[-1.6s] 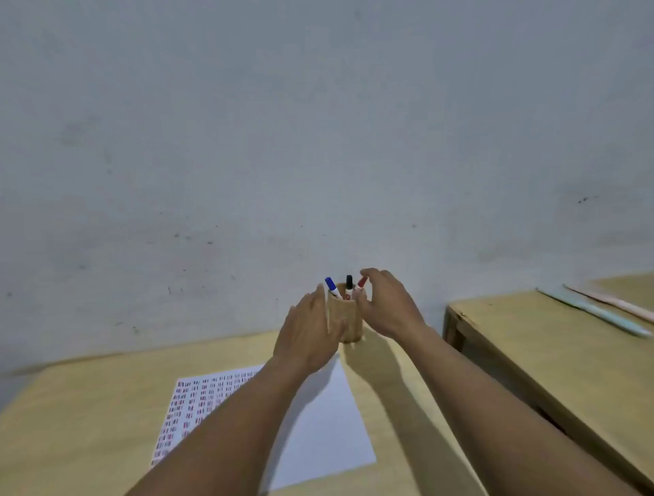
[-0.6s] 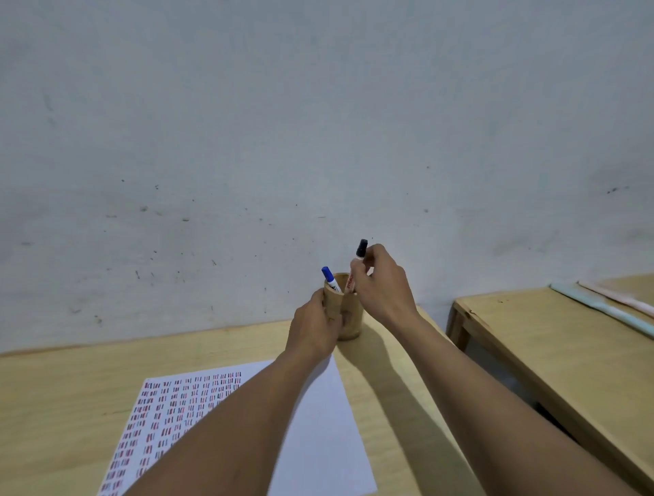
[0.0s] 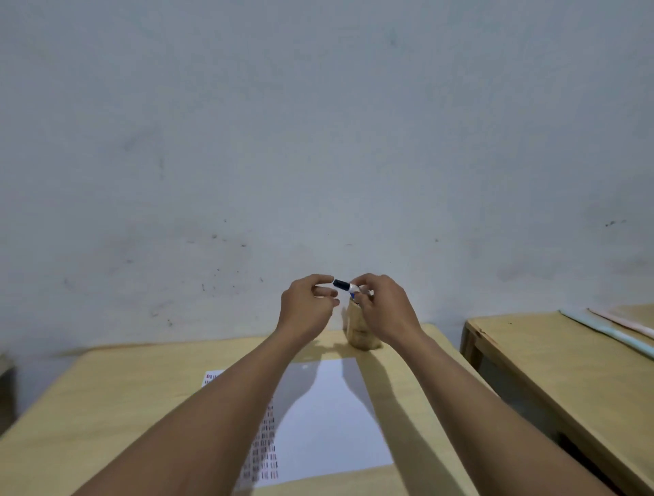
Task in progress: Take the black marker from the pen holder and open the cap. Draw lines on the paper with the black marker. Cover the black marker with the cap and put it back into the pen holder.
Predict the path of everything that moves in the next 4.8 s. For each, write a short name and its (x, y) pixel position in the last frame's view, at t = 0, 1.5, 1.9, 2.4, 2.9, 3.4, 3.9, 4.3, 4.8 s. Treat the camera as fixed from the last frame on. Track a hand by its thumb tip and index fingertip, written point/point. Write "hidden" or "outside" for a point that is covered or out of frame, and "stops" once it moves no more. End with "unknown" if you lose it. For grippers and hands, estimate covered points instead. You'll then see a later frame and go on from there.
black marker: (358, 291) (297, 347) (294, 347) (298, 358) (295, 364) (297, 365) (290, 358) (283, 366) (292, 363)
black marker cap: (341, 284) hidden hidden (191, 375) (191, 375) (191, 375) (193, 373) (225, 361) (260, 351)
left hand: (328, 302)/(333, 282) (209, 354)/(213, 352) (182, 371)/(196, 361) (181, 402)/(188, 378) (183, 403)/(188, 379) (184, 404)/(188, 382) (186, 379)/(197, 361) (219, 356)/(224, 354) (256, 349)/(261, 350)
right hand: (360, 290)/(352, 283) (277, 339)/(274, 348) (277, 346)/(270, 352) (283, 365)/(290, 376) (286, 370)/(294, 385) (286, 369)/(293, 381) (285, 351)/(280, 358) (279, 353)/(273, 358) (286, 343)/(282, 347)

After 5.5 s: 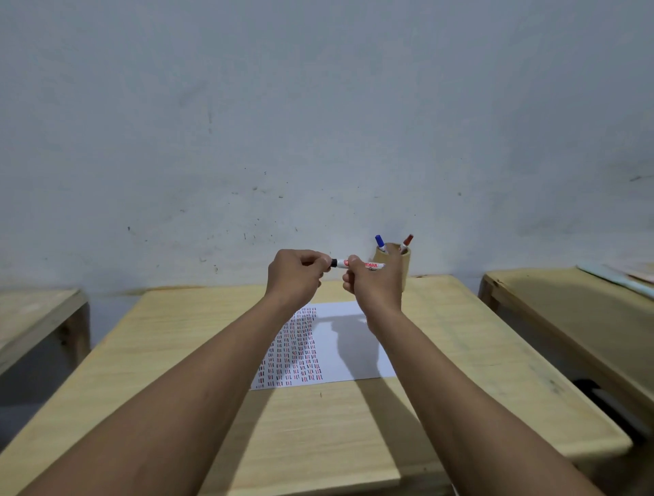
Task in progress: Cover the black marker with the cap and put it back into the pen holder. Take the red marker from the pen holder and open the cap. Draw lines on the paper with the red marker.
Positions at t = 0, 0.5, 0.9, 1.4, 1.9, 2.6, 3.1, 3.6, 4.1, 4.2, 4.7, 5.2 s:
black marker: (360, 265) (387, 245) (411, 225) (389, 247) stops
black marker cap: (333, 263) (375, 227) (420, 200) (390, 238) stops
red marker: (405, 245) (405, 245) (404, 246) (402, 247) (401, 247) (411, 221) (374, 258) (371, 269) (348, 277) (345, 278) (332, 284) (341, 290)
red marker cap: (408, 239) (408, 239) (407, 239) (406, 239) (405, 239) (415, 200) (361, 253) (335, 260) (292, 279) (277, 291) (257, 303) (240, 314)
left hand: (324, 259)/(333, 263) (348, 242)/(358, 241) (389, 267)/(368, 250) (397, 274)/(388, 253) (400, 273)/(386, 253) (380, 254)/(362, 232) (356, 250)/(362, 245) (331, 255)/(337, 257) (292, 273)/(289, 278) (278, 286)/(273, 286) (231, 309)/(239, 299) (229, 332)/(229, 315)
right hand: (354, 260)/(375, 248) (390, 246)/(387, 249) (414, 220)/(415, 217) (398, 246)/(394, 243) (400, 248)/(401, 246) (413, 207)/(414, 206) (371, 255)/(368, 250) (349, 256)/(343, 266) (326, 273)/(320, 277) (321, 277)/(318, 281) (309, 287)/(305, 289) (321, 299)/(320, 308)

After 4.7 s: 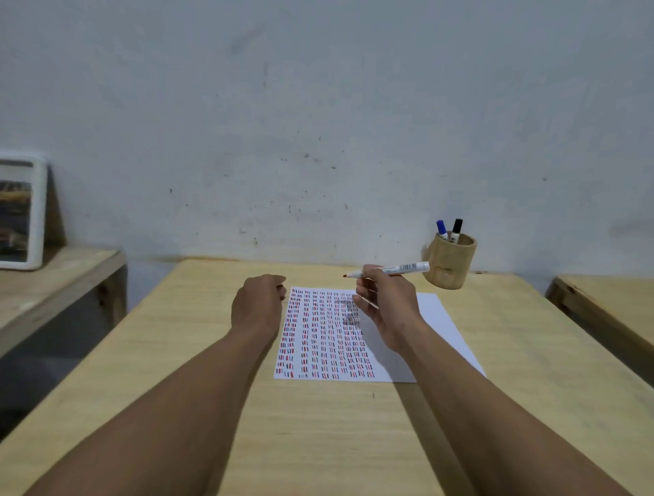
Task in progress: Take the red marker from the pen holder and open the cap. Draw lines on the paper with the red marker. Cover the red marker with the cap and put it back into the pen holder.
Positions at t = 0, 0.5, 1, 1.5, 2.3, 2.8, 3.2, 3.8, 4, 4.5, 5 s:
red marker: (389, 271) (397, 279) (395, 285) (396, 285) (406, 270) (400, 265) (423, 253) (436, 249) (441, 244) (447, 226) (497, 214)
red marker cap: (303, 284) (282, 294) (282, 294) (282, 294) (312, 275) (334, 261) (370, 251) (387, 246) (392, 244) (421, 218) (508, 188)
left hand: (273, 287)/(281, 278) (271, 312)/(270, 294) (271, 313)/(270, 295) (273, 314)/(272, 295) (271, 299)/(282, 282) (329, 257)/(331, 257) (362, 248)/(367, 248) (378, 242)/(384, 244) (383, 241)/(390, 245) (418, 207)/(424, 215) (441, 236)/(430, 225)
right hand: (364, 272)/(358, 273) (374, 286)/(372, 297) (370, 290)/(373, 306) (373, 294)/(376, 309) (376, 267)/(379, 280) (377, 259)/(372, 267) (399, 244)/(393, 251) (412, 239)/(408, 246) (415, 234)/(415, 242) (451, 227)/(440, 226) (498, 213)/(494, 217)

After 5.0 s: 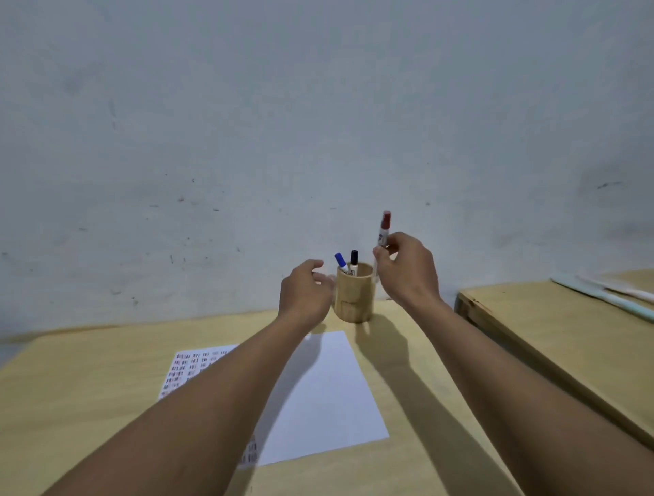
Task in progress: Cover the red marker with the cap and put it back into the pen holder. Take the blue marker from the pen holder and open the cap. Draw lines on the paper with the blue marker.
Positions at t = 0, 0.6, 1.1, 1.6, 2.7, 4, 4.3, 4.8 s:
red marker: (381, 245) (362, 262) hidden hidden hidden (360, 262) stops
red marker cap: (386, 219) (364, 248) hidden hidden hidden (360, 253) stops
blue marker: (344, 267) (344, 267) (348, 260) (352, 259) (323, 274) (285, 312) (288, 317) (293, 327)
blue marker cap: (340, 260) (340, 260) (347, 253) (349, 247) (303, 263) (158, 344) (155, 355) (150, 362)
left hand: (331, 274)/(323, 262) (361, 298)/(351, 283) (341, 295)/(352, 288) (352, 310)/(353, 288) (300, 266)/(306, 252) (154, 350)/(162, 337) (145, 358)/(152, 335) (139, 392)/(140, 363)
right hand: (381, 245)/(380, 248) (365, 265)/(366, 268) (355, 260)/(352, 258) (353, 259)/(355, 263) (325, 272)/(315, 267) (246, 313)/(244, 321) (252, 321)/(248, 330) (265, 338)/(272, 345)

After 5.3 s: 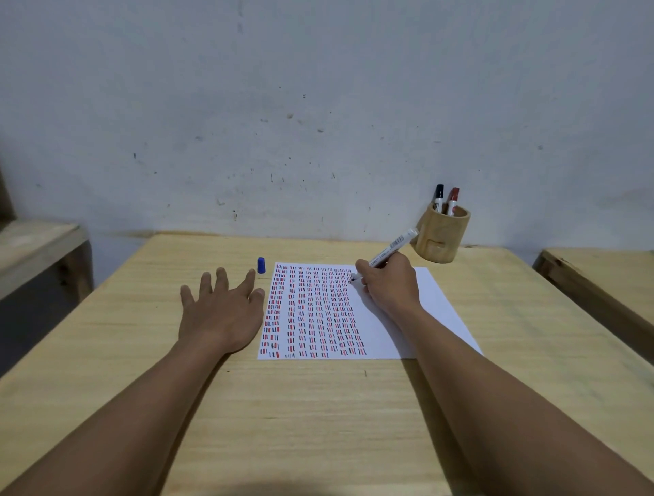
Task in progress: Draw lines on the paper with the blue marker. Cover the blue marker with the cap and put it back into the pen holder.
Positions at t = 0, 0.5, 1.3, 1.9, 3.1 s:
blue marker: (386, 255) (385, 254) (394, 238) (411, 224) (453, 197)
blue marker cap: (261, 265) (261, 265) (271, 262) (353, 224) (448, 170)
left hand: (257, 288)/(250, 265) (258, 288)/(251, 266) (263, 257)/(270, 258) (345, 221)/(349, 223) (425, 159)/(438, 168)
right hand: (361, 262)/(365, 273) (360, 266)/(367, 280) (369, 239)/(361, 245) (384, 218)/(378, 225) (453, 200)/(452, 214)

